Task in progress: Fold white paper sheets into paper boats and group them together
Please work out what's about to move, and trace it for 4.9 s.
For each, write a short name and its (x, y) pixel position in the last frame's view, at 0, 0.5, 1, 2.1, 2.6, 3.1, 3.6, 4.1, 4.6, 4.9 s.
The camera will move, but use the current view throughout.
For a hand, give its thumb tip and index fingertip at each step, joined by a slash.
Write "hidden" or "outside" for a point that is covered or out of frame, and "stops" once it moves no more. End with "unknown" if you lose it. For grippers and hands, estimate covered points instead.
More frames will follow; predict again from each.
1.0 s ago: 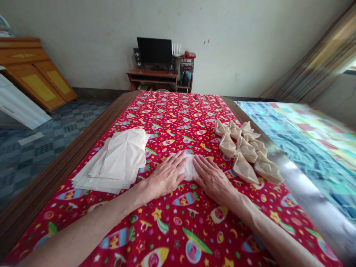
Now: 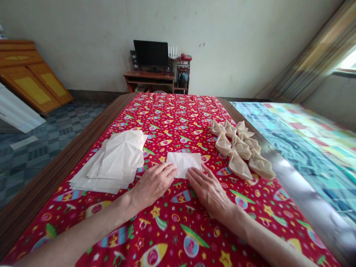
white paper sheet: (184, 165) (184, 162) (183, 175) (183, 171) stops
left hand: (172, 179)/(179, 172) (176, 177)/(176, 176) (170, 178)/(180, 176) (173, 171)/(169, 178) (171, 171)/(169, 162) (179, 184)/(189, 176) (185, 193)/(192, 178) (183, 193)/(191, 176) (178, 196)/(186, 178) (169, 195)/(179, 182)
right hand: (194, 185)/(185, 176) (187, 179)/(182, 175) (198, 181)/(190, 179) (197, 171)/(200, 177) (195, 171)/(198, 175) (195, 172)/(198, 176) (194, 169)/(200, 175) (194, 197)/(187, 178) (190, 198)/(183, 178) (197, 195)/(189, 179)

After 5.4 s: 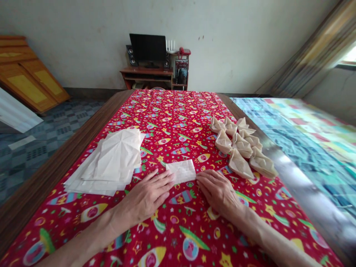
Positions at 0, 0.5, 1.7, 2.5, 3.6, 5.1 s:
white paper sheet: (181, 172) (181, 174) (190, 155) (189, 155) (182, 168) (182, 167)
left hand: (168, 193)/(177, 185) (167, 190)/(174, 188) (174, 172)/(179, 171) (176, 173)/(184, 163) (175, 181)/(173, 186) (180, 187)/(188, 181)
right hand: (200, 183)/(194, 183) (193, 177)/(197, 181) (200, 162)/(204, 157) (200, 164)/(200, 165) (193, 178)/(192, 179) (197, 189)/(192, 186)

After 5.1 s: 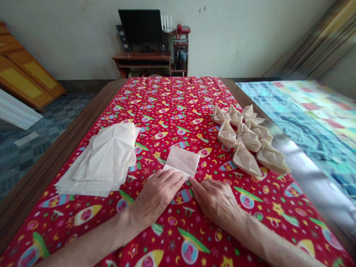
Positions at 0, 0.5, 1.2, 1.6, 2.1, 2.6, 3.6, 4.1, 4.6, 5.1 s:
white paper sheet: (181, 164) (181, 165) (180, 165) (179, 165) (182, 163) (186, 172) (182, 168) stops
left hand: (178, 186)/(188, 179) (178, 194)/(189, 181) (165, 199)/(176, 185) (169, 192)/(177, 184) (166, 179)/(176, 174) (168, 181)/(182, 174) (167, 190)/(183, 180) (167, 189)/(182, 178) (166, 192)/(183, 182) (166, 194)/(183, 183)
right hand: (197, 188)/(192, 184) (198, 188)/(192, 183) (195, 187)/(191, 179) (196, 181)/(193, 180) (199, 166)/(193, 165) (195, 197)/(189, 194) (191, 184)/(189, 185) (186, 172)/(190, 175) stops

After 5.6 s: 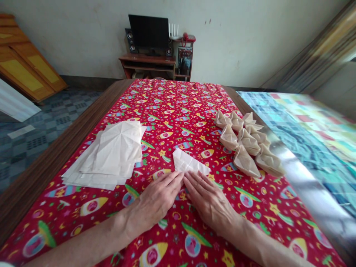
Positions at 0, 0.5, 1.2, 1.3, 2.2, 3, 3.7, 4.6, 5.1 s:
left hand: (173, 193)/(185, 180) (169, 192)/(187, 181) (168, 187)/(185, 187) (167, 180)/(186, 178) (167, 179)/(186, 175) (164, 190)/(185, 182) (171, 192)/(185, 184) (178, 179)/(185, 184) (182, 170)/(188, 153)
right hand: (192, 195)/(182, 181) (207, 195)/(195, 182) (208, 191)/(197, 185) (207, 191)/(198, 185) (192, 171)/(195, 173) (191, 171)/(195, 173) (190, 188)/(178, 176) (199, 179)/(198, 182) (202, 175)/(208, 172)

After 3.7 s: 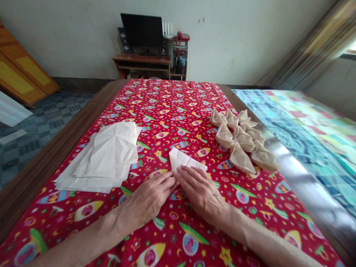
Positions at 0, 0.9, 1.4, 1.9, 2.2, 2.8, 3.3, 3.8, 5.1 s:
left hand: (168, 192)/(182, 183) (175, 178)/(182, 183) (179, 169)/(184, 152) (179, 169)/(186, 154) (179, 168)/(188, 153) (178, 161)/(177, 153) (178, 160)/(174, 160) (168, 163)/(176, 163) (166, 179)/(175, 167)
right hand: (187, 187)/(175, 176) (196, 178)/(195, 181) (199, 173)/(204, 170) (199, 171)/(201, 167) (200, 169)/(204, 173) (195, 162)/(198, 160) (195, 160)/(196, 162) (200, 170)/(194, 167) (206, 178)/(199, 167)

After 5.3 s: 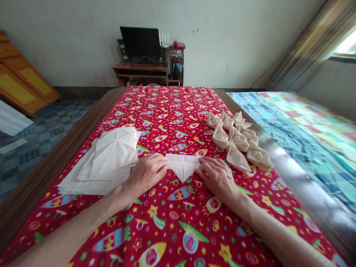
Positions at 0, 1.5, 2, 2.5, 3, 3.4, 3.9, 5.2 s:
left hand: (168, 165)/(171, 166) (176, 168)/(178, 170) (176, 170)/(178, 171) (172, 163)/(168, 167) (172, 159)/(165, 164) (179, 170)/(188, 167) (189, 184)/(194, 168) (174, 166)/(179, 160)
right hand: (197, 169)/(198, 169) (198, 168)/(197, 170) (199, 176)/(193, 172) (199, 166)/(202, 173) (198, 165)/(203, 172) (198, 165)/(204, 172) (200, 168)/(193, 158) (187, 166)/(189, 166)

